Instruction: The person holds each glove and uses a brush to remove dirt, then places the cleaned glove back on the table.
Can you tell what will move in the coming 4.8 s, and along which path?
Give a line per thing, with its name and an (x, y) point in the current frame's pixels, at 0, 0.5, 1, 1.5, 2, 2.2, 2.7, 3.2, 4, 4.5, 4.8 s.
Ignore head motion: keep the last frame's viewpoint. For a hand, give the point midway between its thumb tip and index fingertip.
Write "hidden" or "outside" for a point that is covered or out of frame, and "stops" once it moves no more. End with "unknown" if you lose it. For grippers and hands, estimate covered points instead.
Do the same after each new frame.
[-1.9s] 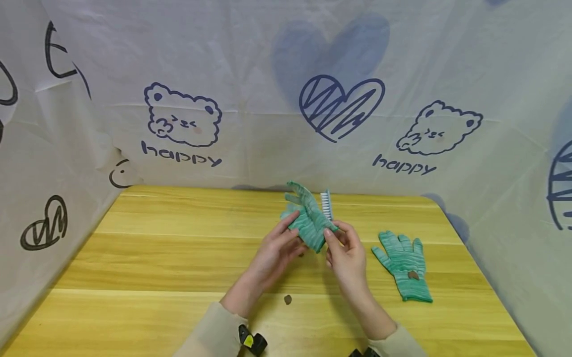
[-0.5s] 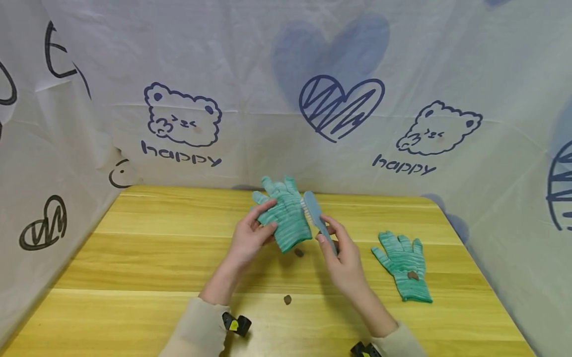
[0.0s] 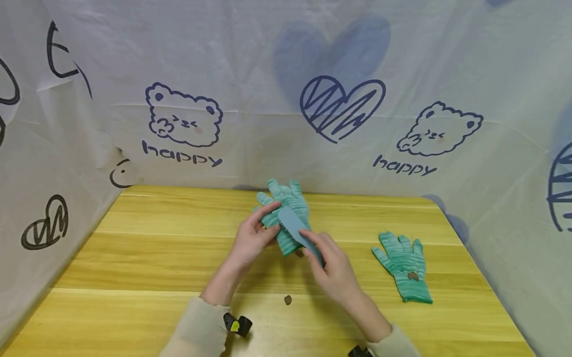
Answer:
light blue brush: (300, 235) (302, 235) (310, 231) (321, 225) (301, 233) (301, 234) (306, 230) (315, 229) (318, 225) (300, 234) (301, 234)
right hand: (300, 238) (301, 238) (308, 233) (316, 226) (301, 237) (301, 237) (306, 233) (313, 229) (313, 228) (300, 238) (302, 237)

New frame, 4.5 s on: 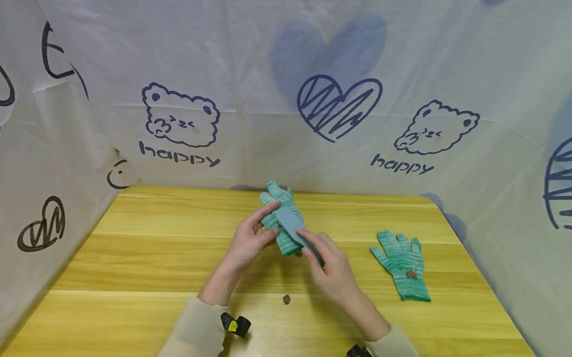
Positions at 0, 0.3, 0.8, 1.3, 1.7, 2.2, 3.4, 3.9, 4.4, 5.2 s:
green knit glove: (284, 220) (284, 220) (283, 219) (283, 217) (274, 219) (223, 220) (151, 253) stops
light blue brush: (299, 233) (299, 233) (306, 230) (315, 225) (330, 218) (332, 217) (330, 219) (330, 219) (345, 213) (409, 230)
left hand: (277, 214) (277, 214) (277, 214) (275, 212) (266, 208) (225, 207) (148, 248) (148, 250) (172, 219) (278, 212)
right hand: (298, 237) (300, 237) (305, 232) (313, 226) (325, 220) (327, 218) (325, 221) (325, 220) (339, 215) (399, 232)

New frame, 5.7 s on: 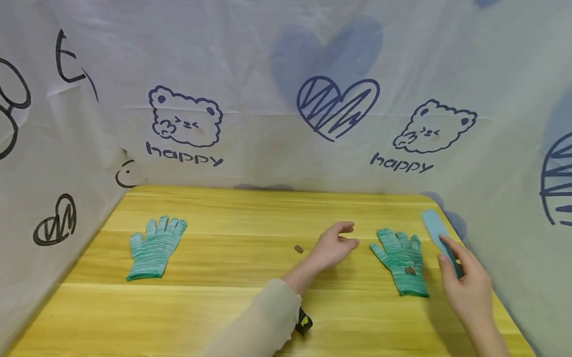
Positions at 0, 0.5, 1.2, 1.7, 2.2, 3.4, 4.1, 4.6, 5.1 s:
green knit glove: (402, 261) (402, 261) (400, 268) (398, 267) (393, 267) (370, 249) (331, 217) (295, 216) (277, 214)
light blue brush: (442, 241) (445, 249) (441, 251) (440, 251) (439, 251) (435, 247) (398, 223) (340, 213) (300, 220)
brown dirt clump: (410, 270) (410, 270) (401, 277) (397, 276) (391, 274) (371, 245) (335, 212) (299, 212) (280, 211)
left hand: (351, 229) (392, 258) (387, 274) (383, 267) (384, 265) (361, 240) (328, 209) (294, 207) (274, 206)
right hand: (429, 241) (432, 247) (429, 250) (429, 250) (428, 250) (422, 246) (389, 227) (334, 218) (297, 224)

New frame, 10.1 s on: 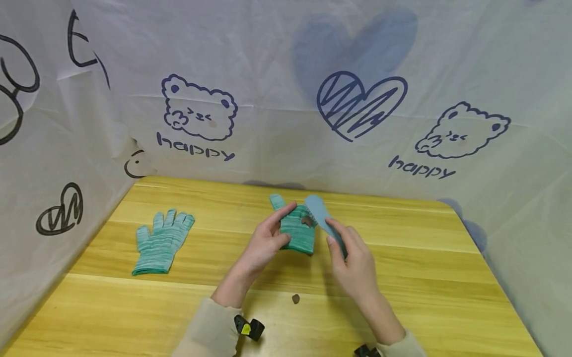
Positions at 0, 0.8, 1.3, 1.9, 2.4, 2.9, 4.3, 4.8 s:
green knit glove: (297, 226) (295, 223) (294, 222) (295, 223) (293, 222) (293, 223) (288, 216) (296, 220)
light blue brush: (325, 225) (317, 229) (325, 225) (331, 222) (315, 229) (316, 231) (332, 223) (314, 230)
left hand: (291, 217) (288, 215) (287, 215) (287, 216) (286, 215) (286, 215) (279, 211) (288, 214)
right hand: (324, 227) (317, 231) (323, 227) (327, 225) (315, 233) (315, 233) (329, 225) (314, 233)

